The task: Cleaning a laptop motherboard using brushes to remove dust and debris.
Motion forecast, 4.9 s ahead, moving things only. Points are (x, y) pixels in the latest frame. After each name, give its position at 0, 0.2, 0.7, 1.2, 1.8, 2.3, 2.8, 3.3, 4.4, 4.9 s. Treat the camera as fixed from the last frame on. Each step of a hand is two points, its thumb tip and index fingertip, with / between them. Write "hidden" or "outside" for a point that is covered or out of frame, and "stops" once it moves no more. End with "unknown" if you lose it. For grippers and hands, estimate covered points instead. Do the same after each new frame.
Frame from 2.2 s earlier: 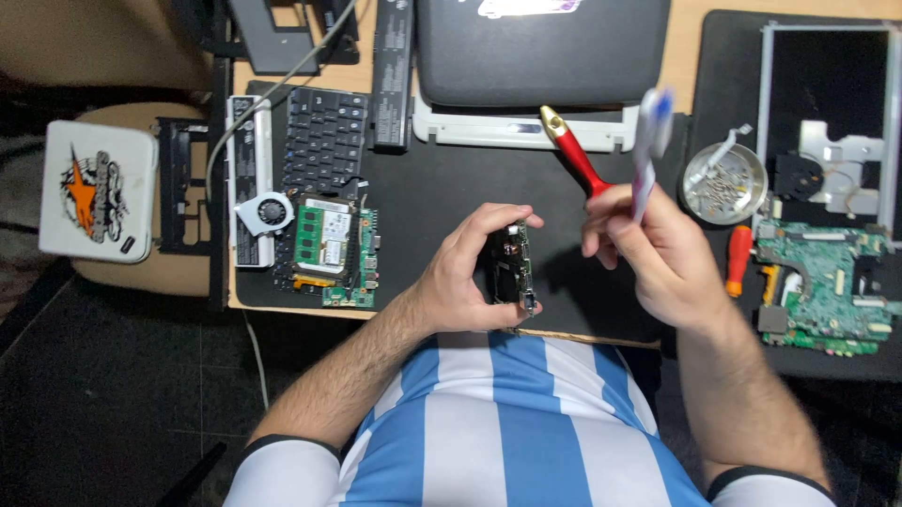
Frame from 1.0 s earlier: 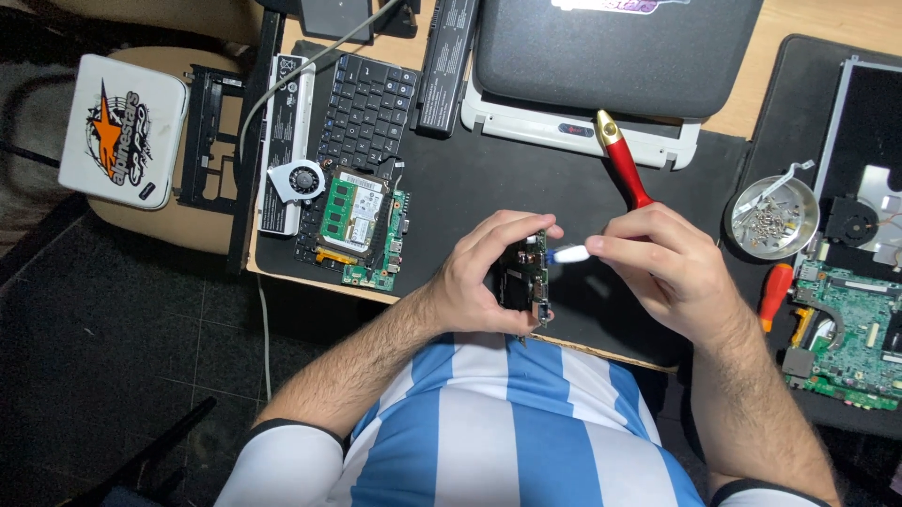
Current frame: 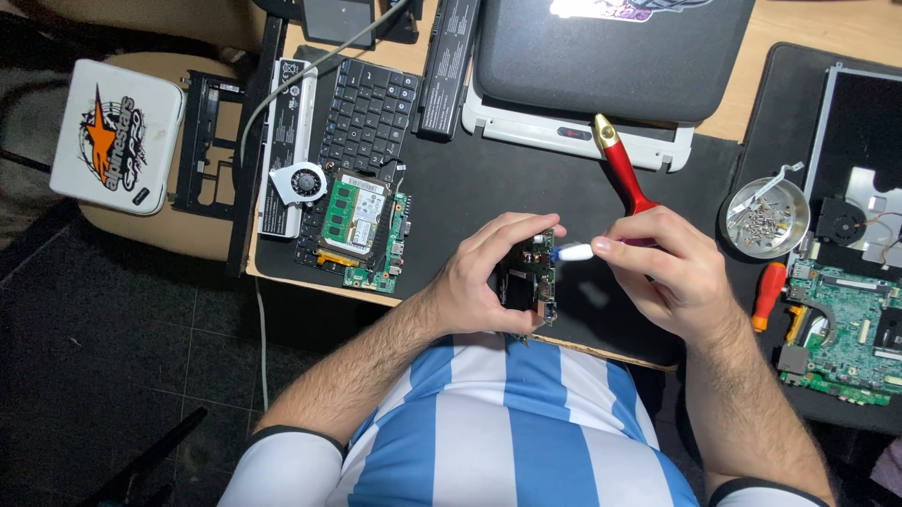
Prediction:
white and purple toothbrush: (609, 248) (608, 249) (612, 252) (610, 258) (607, 243) (608, 256) (607, 260) (601, 260) (610, 265) (601, 269)
right hand: (612, 254)/(593, 245) (610, 256)/(587, 247) (614, 255)/(591, 250) (610, 262)/(588, 258) (609, 253)/(600, 235) (609, 257)/(594, 252) (611, 261)/(597, 254) (602, 252)/(580, 257) (612, 263)/(580, 261) (601, 266)/(592, 268)

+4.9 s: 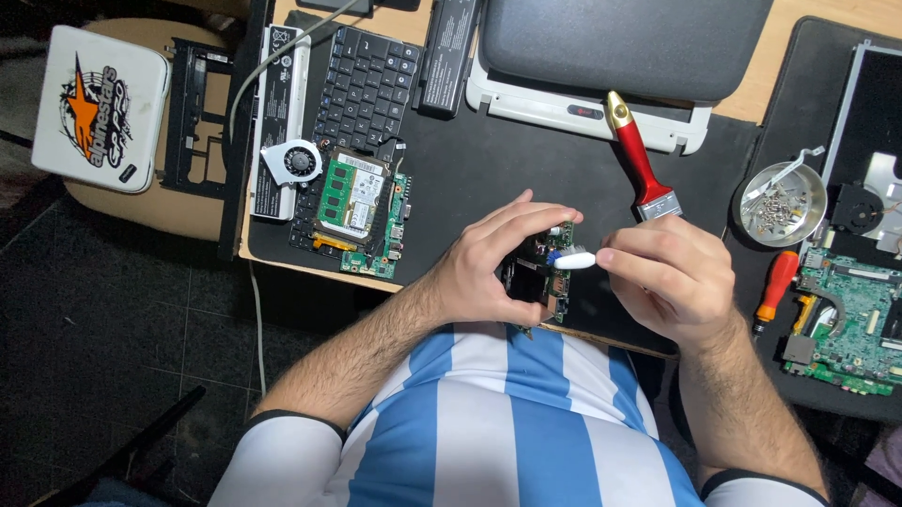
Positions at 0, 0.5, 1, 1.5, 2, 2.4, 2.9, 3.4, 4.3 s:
left hand: (554, 301)/(566, 216) (554, 300)/(565, 217) (557, 301)/(567, 217) (555, 302)/(571, 217) (557, 303)/(571, 218) (552, 304)/(570, 221) (569, 304)/(583, 206) (573, 304)/(591, 206) (575, 300)/(584, 211)

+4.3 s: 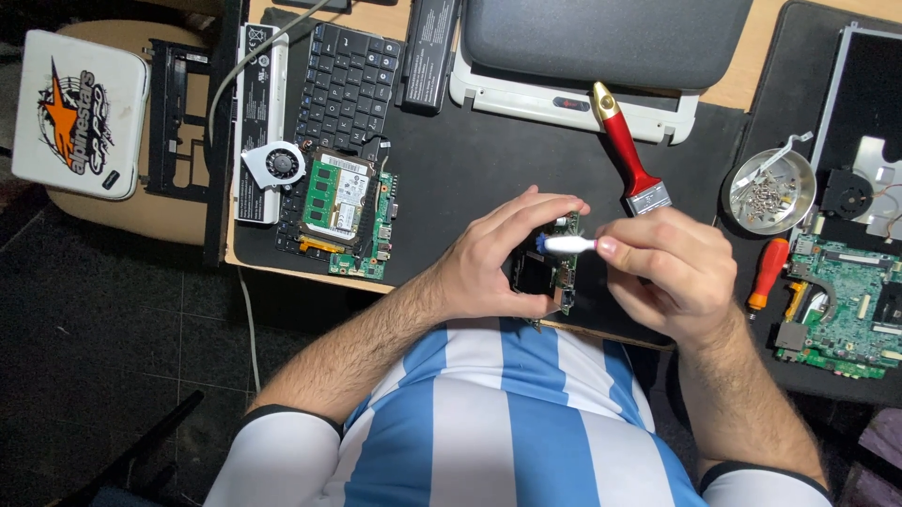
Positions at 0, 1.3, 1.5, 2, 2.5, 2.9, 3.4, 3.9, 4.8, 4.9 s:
white and purple toothbrush: (606, 245) (632, 246) (614, 244) (612, 256) (629, 248) (613, 246) (610, 246) (613, 258) (651, 265) (632, 280)
left hand: (566, 295)/(572, 206) (564, 298)/(573, 208) (566, 298)/(575, 207) (572, 305)/(575, 211) (568, 308)/(585, 207) (556, 294)/(583, 204) (570, 314)/(583, 202) (564, 308)/(585, 209) stops
right hand: (603, 260)/(601, 250) (624, 251)/(627, 248) (612, 245)/(608, 247) (607, 263)/(605, 260) (628, 252)/(618, 248) (598, 251)/(597, 248) (603, 244)/(596, 249) (607, 261)/(597, 264) (642, 271)/(649, 268) (636, 278)/(625, 273)

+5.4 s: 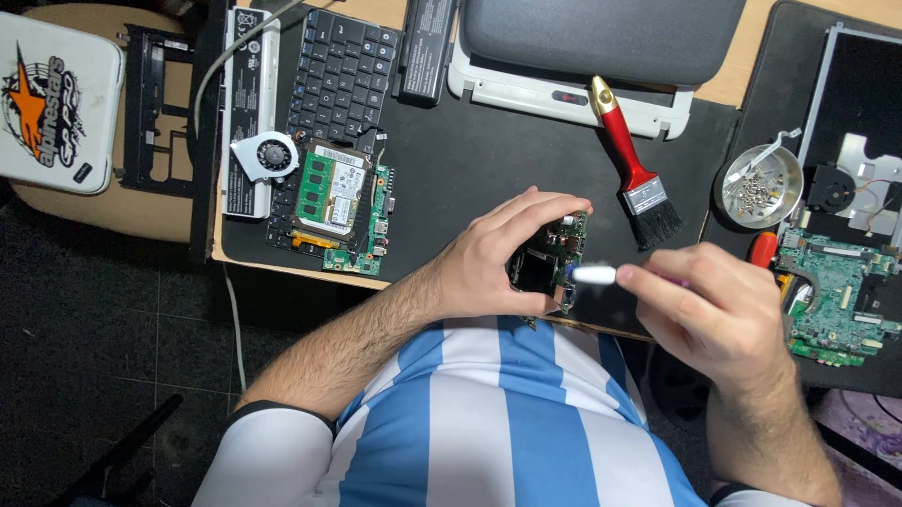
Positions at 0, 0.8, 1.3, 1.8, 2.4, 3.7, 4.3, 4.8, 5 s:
left hand: (563, 298)/(581, 207) (560, 300)/(576, 205) (562, 301)/(577, 205) (565, 309)/(580, 204) (543, 301)/(579, 204) (552, 293)/(578, 206) stops
right hand: (643, 278)/(625, 270) (660, 282)/(640, 280) (651, 283)/(622, 273) (640, 289)/(608, 275) (649, 284)/(609, 273) (629, 303)/(601, 282) (648, 302)/(610, 281) (640, 282)/(609, 273) (634, 305)/(618, 291)

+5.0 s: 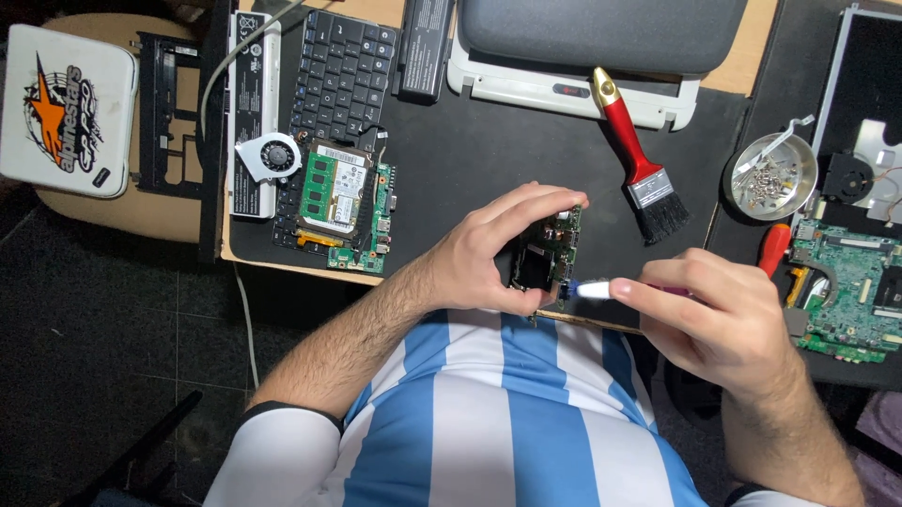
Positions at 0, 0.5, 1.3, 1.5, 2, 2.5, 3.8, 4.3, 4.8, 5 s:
white and purple toothbrush: (636, 290) (623, 278) (624, 276) (624, 278) (618, 283) (623, 277) (603, 279) (617, 274) stops
right hand: (637, 299)/(619, 285) (628, 285)/(604, 273) (622, 284)/(603, 274) (631, 285)/(606, 273) (619, 297)/(599, 279) (620, 283)/(611, 268) (601, 283)/(597, 273) (613, 283)/(611, 274) (612, 280)/(598, 271) (618, 275)/(607, 266)

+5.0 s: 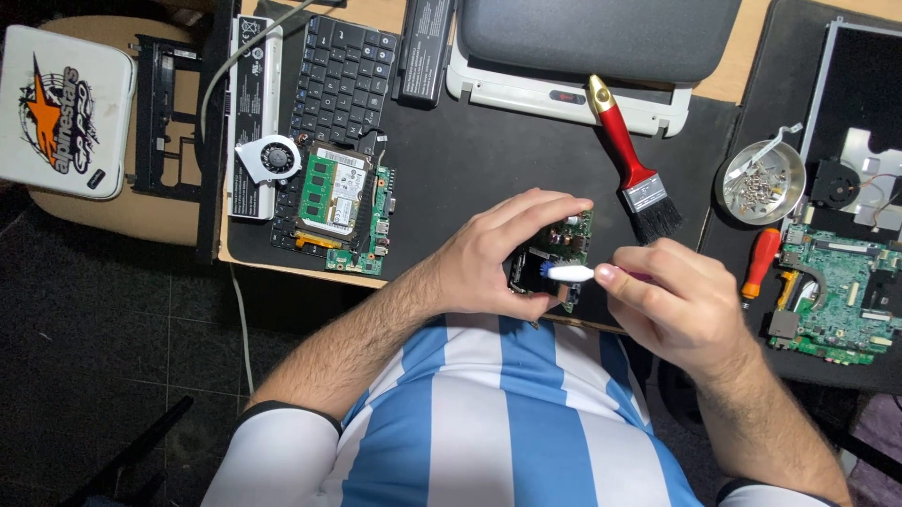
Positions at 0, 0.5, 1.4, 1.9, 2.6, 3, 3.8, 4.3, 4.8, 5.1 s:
small green laptop motherboard: (552, 261) (554, 262) (548, 263) (551, 262) (556, 240) (553, 234) (559, 233) (554, 261) (532, 266) (524, 268)
white and purple toothbrush: (610, 273) (621, 277) (625, 293) (603, 301) (621, 207) (625, 215) stops
red-handled paintbrush: (624, 146) (624, 146) (624, 146) (624, 146) (631, 150) (653, 175) (717, 248) (830, 266) (748, 284) (710, 290)
left hand: (558, 290)/(584, 207) (557, 292)/(583, 207) (548, 290)/(581, 206) (558, 306)/(590, 204) (555, 276)/(583, 186) (556, 271)/(572, 184) (559, 267)/(578, 188) (550, 294)/(587, 207) (549, 307)/(573, 207) (541, 304)/(562, 213)
right hand: (614, 277)/(603, 268) (615, 285)/(615, 278) (616, 297)/(617, 288) (596, 298)/(586, 300) (625, 191)/(639, 152) (690, 169)/(702, 138) (654, 245)/(687, 229) (801, 274)/(861, 243) (655, 295)/(732, 246) (637, 307)/(653, 275)

